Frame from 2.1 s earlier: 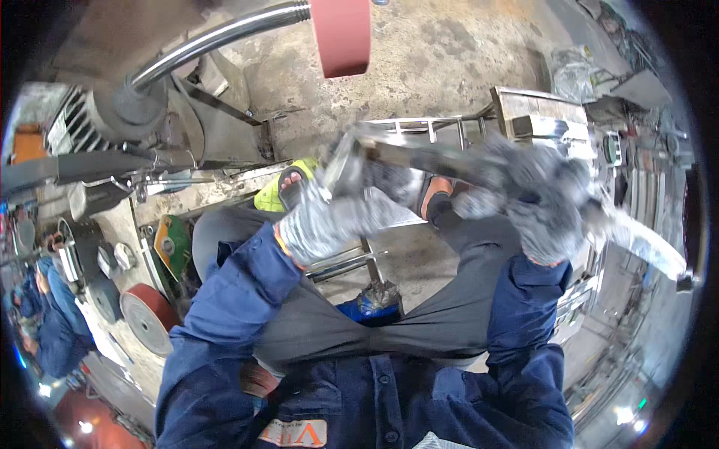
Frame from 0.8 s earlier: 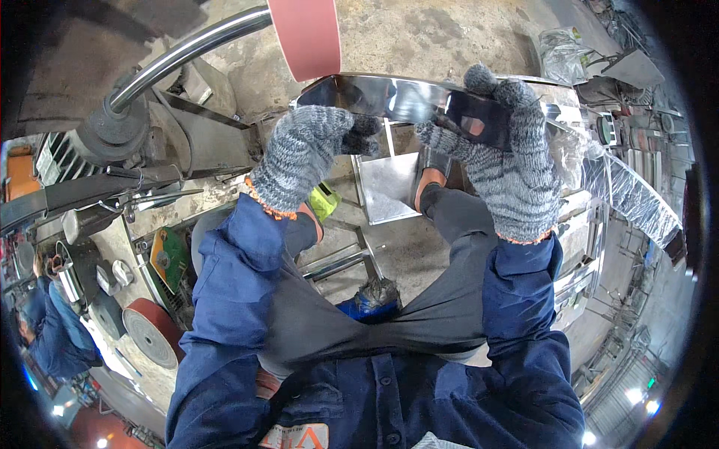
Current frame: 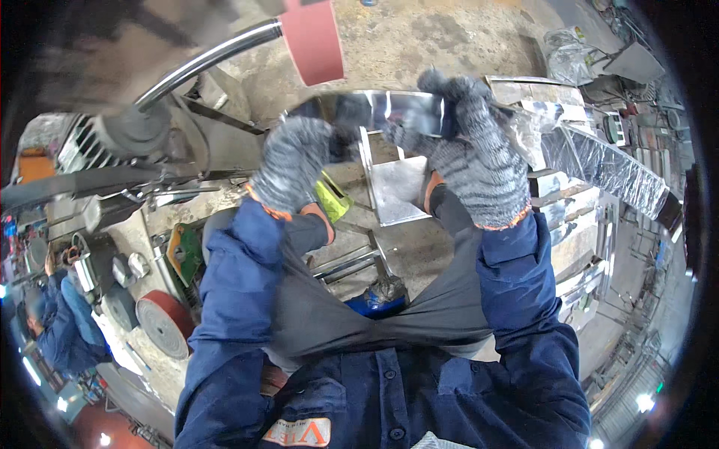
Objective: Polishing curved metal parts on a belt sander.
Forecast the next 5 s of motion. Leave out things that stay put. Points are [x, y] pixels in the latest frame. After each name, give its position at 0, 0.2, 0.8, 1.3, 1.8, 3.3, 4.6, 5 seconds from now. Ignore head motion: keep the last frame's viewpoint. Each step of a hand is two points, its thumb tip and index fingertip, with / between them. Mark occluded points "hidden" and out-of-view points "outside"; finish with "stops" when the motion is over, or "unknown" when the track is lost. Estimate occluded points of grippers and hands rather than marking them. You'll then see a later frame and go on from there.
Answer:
curved polished steel bar with bent end: [477, 118] [474, 150] [526, 260] [510, 185] [524, 230] [492, 101] [515, 201] [506, 185]
left hand: [298, 128]/[320, 120] [374, 226]/[344, 166] [422, 355]/[423, 288] [386, 256]/[372, 234] [444, 275]/[384, 171] [361, 106]/[367, 108] [385, 155]/[416, 128] [414, 205]/[385, 101]
right hand: [488, 102]/[458, 78] [540, 147]/[516, 125] [613, 228]/[602, 237] [578, 139]/[544, 107] [637, 193]/[636, 218] [576, 105]/[547, 80] [626, 178]/[625, 215] [627, 180]/[622, 212]

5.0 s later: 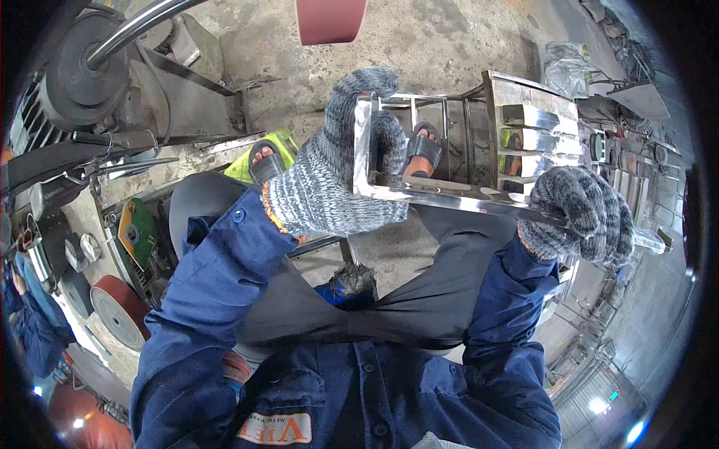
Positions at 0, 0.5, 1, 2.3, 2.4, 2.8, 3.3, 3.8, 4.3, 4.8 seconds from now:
curved polished steel bar with bent end: [511, 207] [533, 206] [551, 340] [529, 316] [534, 310] [544, 273] [540, 259] stops
curved polished steel bar with bent end: [538, 300] [538, 300] [538, 300] [538, 300] [538, 300] [538, 300] [538, 300] [538, 300] [530, 288] [556, 321]
left hand: [397, 208]/[382, 81] [405, 189]/[392, 89] [436, 279]/[472, 190] [146, 226]/[171, 201] [145, 230]/[168, 202] [171, 271]/[225, 245] [170, 242]/[235, 224] [187, 245]/[266, 221] [191, 242]/[269, 223] [220, 259]/[285, 229]
right hand: [632, 229]/[619, 257] [621, 274]/[613, 257] [558, 325]/[552, 302] [493, 312]/[492, 296] [505, 304]/[502, 289] [531, 265]/[522, 251] [529, 248]/[519, 236] [524, 261]/[522, 262] [508, 270]/[516, 285] [519, 311]/[534, 312]

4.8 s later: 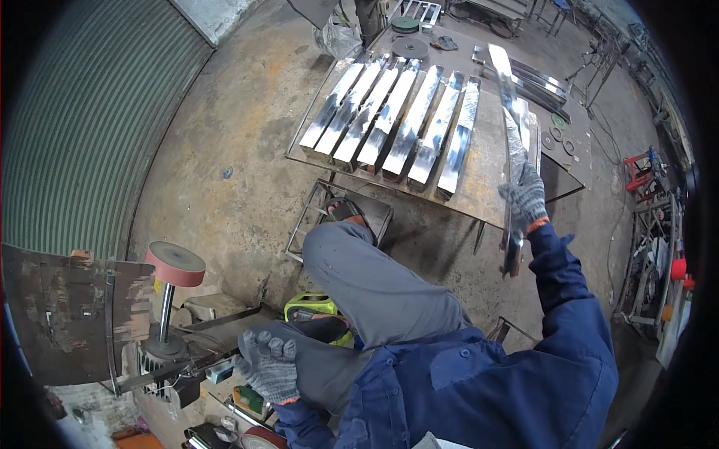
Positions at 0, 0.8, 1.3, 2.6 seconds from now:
curved polished steel bar with bent end: [516, 140] [380, 277] [350, 287] [235, 247]
left hand: [239, 361]/[250, 335] [325, 296]/[307, 278] [317, 312]/[326, 308] [246, 291]/[251, 277]
right hand: [501, 183]/[521, 157] [450, 248]/[441, 241] [443, 290]/[439, 281] [238, 215]/[228, 223]

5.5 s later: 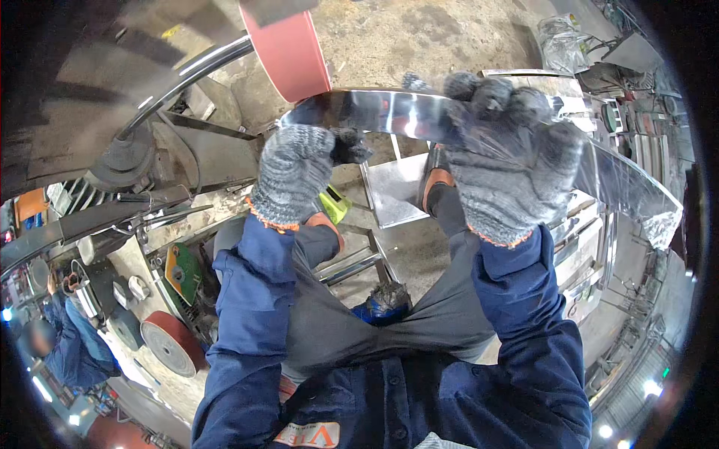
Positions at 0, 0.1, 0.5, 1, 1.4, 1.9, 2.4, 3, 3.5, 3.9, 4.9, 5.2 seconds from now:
curved polished steel bar with bent end: [489, 129] [482, 128] [487, 174] [485, 167] [489, 128] [486, 124] [490, 128] [504, 164] [519, 216] [535, 166] [512, 152] [481, 119]
left hand: [322, 130]/[336, 106] [320, 142]/[323, 119] [381, 216]/[377, 173] [383, 178]/[384, 143] [332, 149]/[343, 143] [342, 123]/[355, 104] [317, 123]/[340, 95] [380, 209]/[373, 179] [451, 306]/[448, 228] [417, 225]/[418, 181] [391, 182]/[372, 132] [346, 129]/[355, 128]
right hand: [574, 143]/[527, 99] [579, 144]/[540, 107] [613, 189]/[585, 160] [611, 217]/[589, 205] [570, 138]/[536, 100] [575, 134]/[537, 94] [576, 138]/[534, 106] [609, 176]/[579, 166] [625, 179]/[614, 215] [617, 134]/[568, 92] [603, 147]/[579, 141] [568, 108]/[546, 102]

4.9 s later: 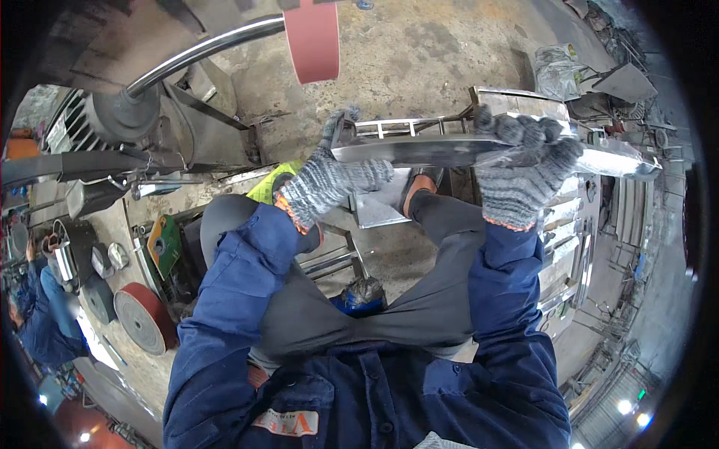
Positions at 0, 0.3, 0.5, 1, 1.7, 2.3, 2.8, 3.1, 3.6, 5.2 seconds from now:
curved polished steel bar with bent end: [494, 150] [468, 118] [463, 114] [454, 105] [459, 108] [475, 193] [464, 140] [453, 110] [454, 105] [471, 119]
left hand: [381, 171]/[367, 126] [347, 116]/[354, 117] [346, 115]/[349, 118] [340, 110]/[345, 116] [347, 122]/[362, 112] [401, 214]/[372, 110] [370, 156]/[365, 117] [325, 109]/[339, 119] [332, 105]/[347, 115] [352, 121]/[361, 124]
right hand: [578, 150]/[555, 143] [549, 117]/[528, 109] [544, 112]/[523, 104] [546, 104]/[522, 98] [548, 113]/[527, 103] [608, 224]/[596, 225] [575, 138]/[560, 150] [542, 106]/[528, 99] [551, 112]/[525, 100] [557, 120]/[541, 114]

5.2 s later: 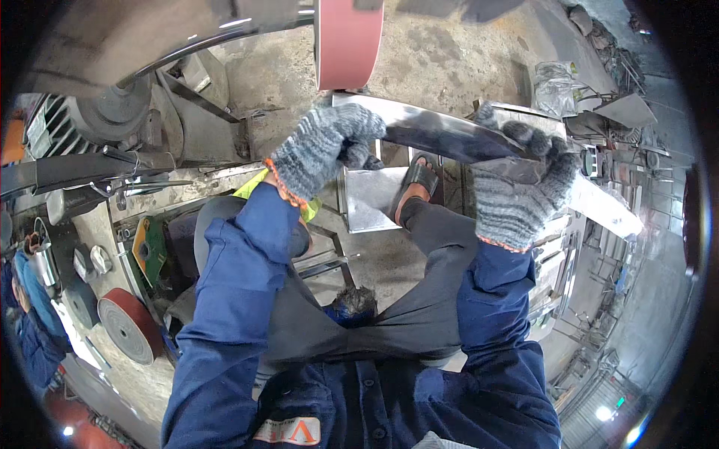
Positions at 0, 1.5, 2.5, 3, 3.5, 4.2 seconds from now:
curved polished steel bar with bent end: [492, 146] [529, 349] [526, 292] [525, 289] [520, 279] [514, 267]
left hand: [366, 132]/[375, 135] [467, 389]/[481, 353] [152, 234]/[163, 214] [183, 227]/[221, 217] [214, 201]/[217, 178] [206, 197]/[187, 176]
right hand: [571, 155]/[557, 147] [539, 340]/[535, 332] [533, 289]/[529, 280] [526, 297]/[528, 301] [499, 278]/[501, 283] [485, 307]/[489, 311]

